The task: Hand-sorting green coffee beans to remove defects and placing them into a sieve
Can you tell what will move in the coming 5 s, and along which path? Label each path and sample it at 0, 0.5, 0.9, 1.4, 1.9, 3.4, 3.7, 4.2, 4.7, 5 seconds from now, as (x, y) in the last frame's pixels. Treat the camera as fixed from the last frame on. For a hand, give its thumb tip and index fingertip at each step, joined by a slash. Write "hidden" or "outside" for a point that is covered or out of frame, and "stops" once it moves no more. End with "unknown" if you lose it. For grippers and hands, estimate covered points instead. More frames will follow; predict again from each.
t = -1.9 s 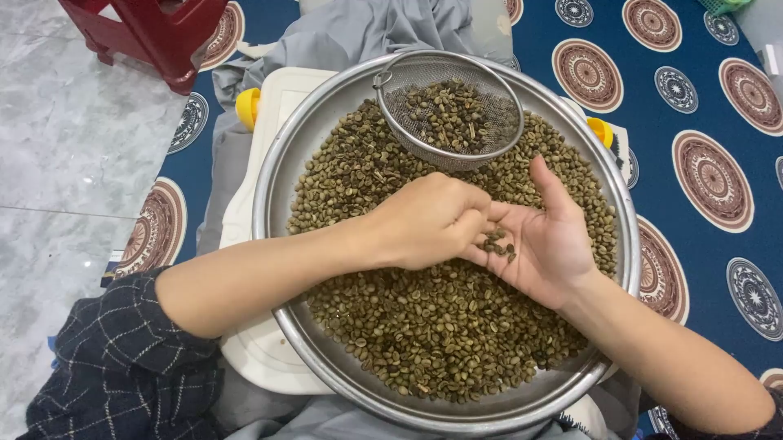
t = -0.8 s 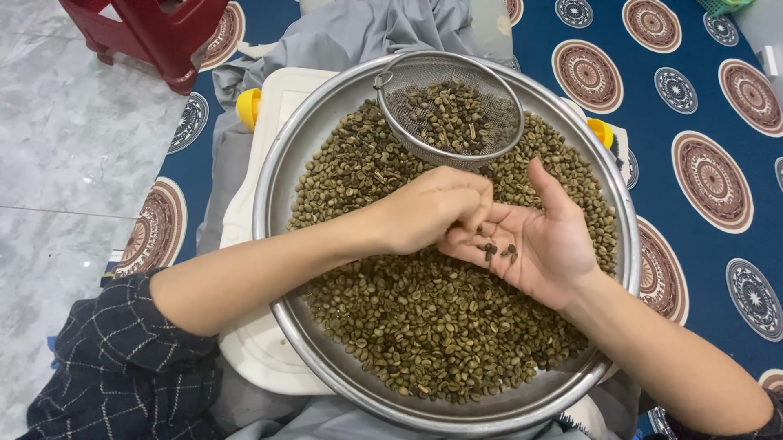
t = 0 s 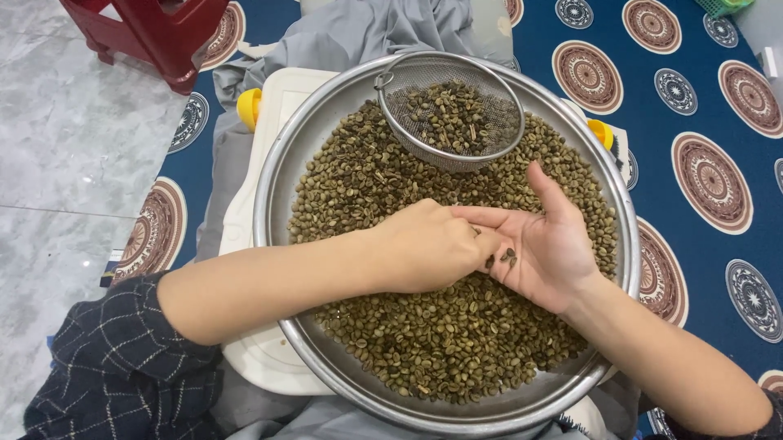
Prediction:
small handful of green coffee beans: (502, 257) (501, 250) (512, 250) (516, 248) (498, 232) (494, 223) (484, 224) (481, 217) hidden hidden
left hand: (469, 258)/(477, 249) (475, 217)/(473, 231) (483, 248)/(498, 231) (481, 247)/(472, 240) (461, 122)/(467, 121) (483, 222)/(483, 213) (466, 221)/(468, 209) (463, 117)/(462, 114) (434, 120)/(455, 117) (445, 163)/(444, 151)
right hand: (538, 167)/(448, 216) (537, 166)/(456, 209) (543, 164)/(458, 206) (549, 162)/(461, 203) (546, 159)/(458, 192) (575, 155)/(469, 183) (561, 155)/(459, 192) (558, 155)/(465, 185) (491, 217)/(478, 226) (433, 253)/(446, 223)

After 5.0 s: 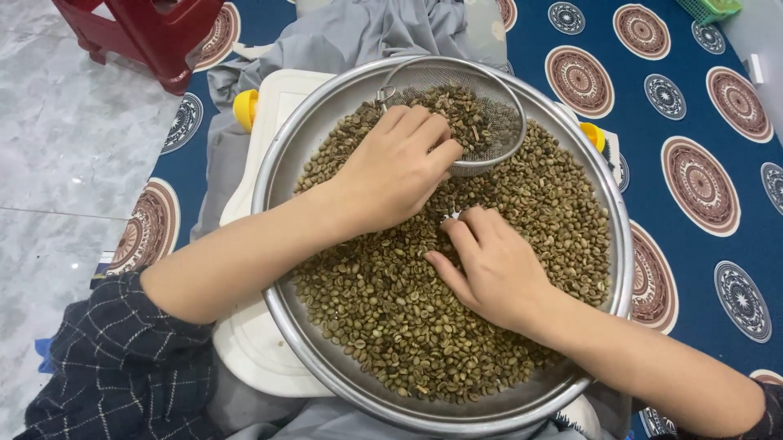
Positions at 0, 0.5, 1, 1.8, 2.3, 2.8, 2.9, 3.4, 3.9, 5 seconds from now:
large handful of green coffee beans: hidden hidden (549, 293) (502, 323) (503, 324) (508, 326) (511, 327) (508, 332) stops
left hand: (444, 165)/(444, 152) (439, 158)/(437, 154) (459, 177)/(466, 177) (466, 288)/(490, 279) (472, 291)/(479, 278) (466, 294)/(481, 302) (473, 316)/(474, 308) (468, 305)/(473, 286) (488, 258)/(485, 265) (462, 307)/(463, 298)
right hand: (432, 253)/(445, 224) (460, 231)/(464, 272) (570, 255)/(533, 239) (532, 279)/(480, 266) (531, 281)/(477, 264) (535, 279)/(481, 269) (535, 278)/(476, 262) (526, 285)/(469, 265) (535, 289)/(481, 270) (525, 286)/(473, 270)

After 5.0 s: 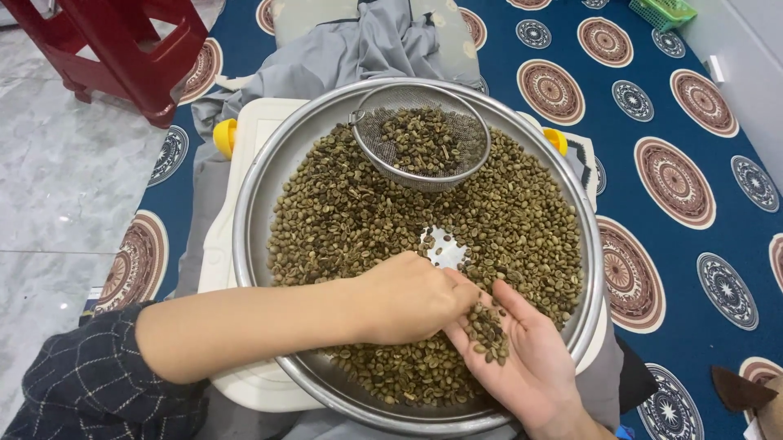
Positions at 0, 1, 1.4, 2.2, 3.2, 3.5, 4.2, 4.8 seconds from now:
left hand: (443, 309)/(443, 300) (454, 302)/(464, 296) (463, 265)/(466, 268) (454, 294)/(465, 293) (439, 257)/(445, 280) (448, 285)/(450, 282) (436, 245)/(437, 274) (456, 305)/(445, 299)
right hand: (502, 284)/(451, 272) (503, 285)/(475, 288) (506, 286)/(457, 272) (505, 285)/(462, 280) (505, 286)/(450, 271) (504, 288)/(453, 275) (502, 285)/(445, 271) (502, 286)/(464, 282)

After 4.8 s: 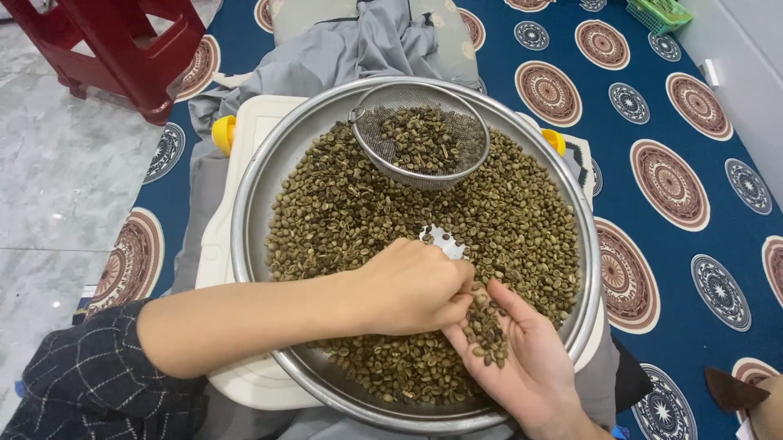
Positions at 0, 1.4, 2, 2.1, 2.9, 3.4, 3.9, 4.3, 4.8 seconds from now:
left hand: (456, 303)/(446, 297) (452, 299)/(453, 294) (450, 305)/(443, 315) (448, 304)/(446, 326) (430, 257)/(444, 272) (427, 293)/(423, 283) (482, 301)/(464, 314) (495, 314)/(493, 309) (500, 280)/(496, 288)
right hand: (502, 285)/(464, 280) (504, 289)/(456, 276) (503, 288)/(454, 278) (502, 288)/(450, 284) (507, 282)/(445, 267) (503, 286)/(445, 274) (525, 277)/(449, 279) (525, 272)/(481, 284) (524, 276)/(451, 273)

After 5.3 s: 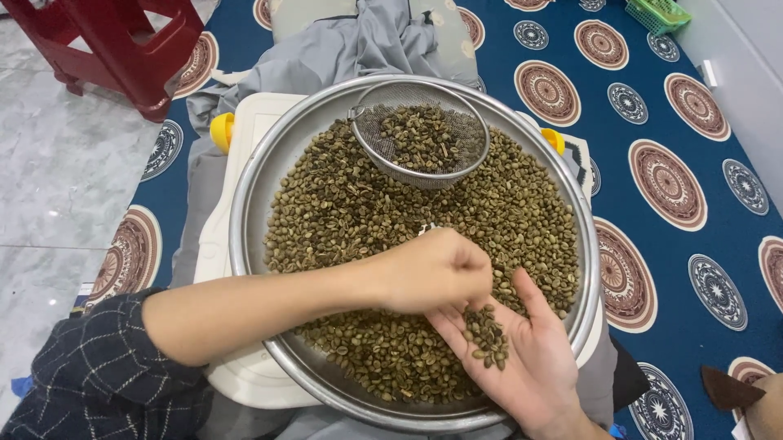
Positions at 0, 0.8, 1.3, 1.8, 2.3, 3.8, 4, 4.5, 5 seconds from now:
left hand: (480, 291)/(471, 313) (468, 313)/(476, 312) (453, 318)/(462, 308) (477, 264)/(478, 276) (474, 286)/(472, 303) (474, 278)/(459, 311) (449, 322)/(453, 313) (453, 319)/(454, 308) (491, 260)/(483, 291)

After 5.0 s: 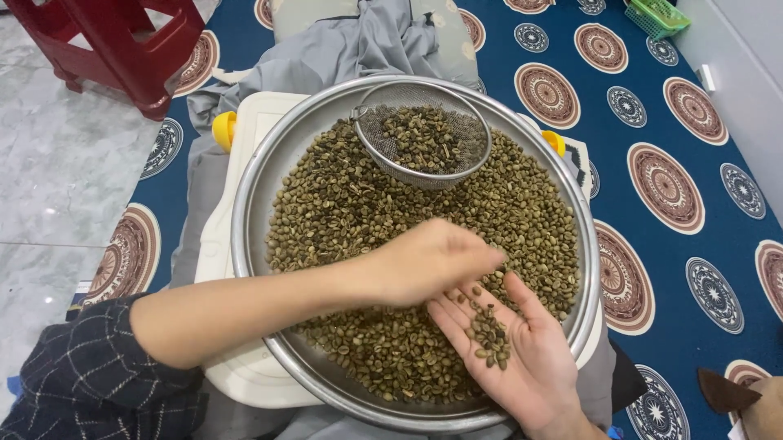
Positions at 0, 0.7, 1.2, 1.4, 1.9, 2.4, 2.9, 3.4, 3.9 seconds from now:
left hand: (493, 261)/(484, 291) (494, 277)/(498, 274) (459, 298)/(460, 297) (453, 312)/(456, 305) (478, 273)/(471, 290) (465, 328)/(470, 315) (464, 279)/(458, 307) (467, 340)/(468, 330) (480, 296)/(480, 322)

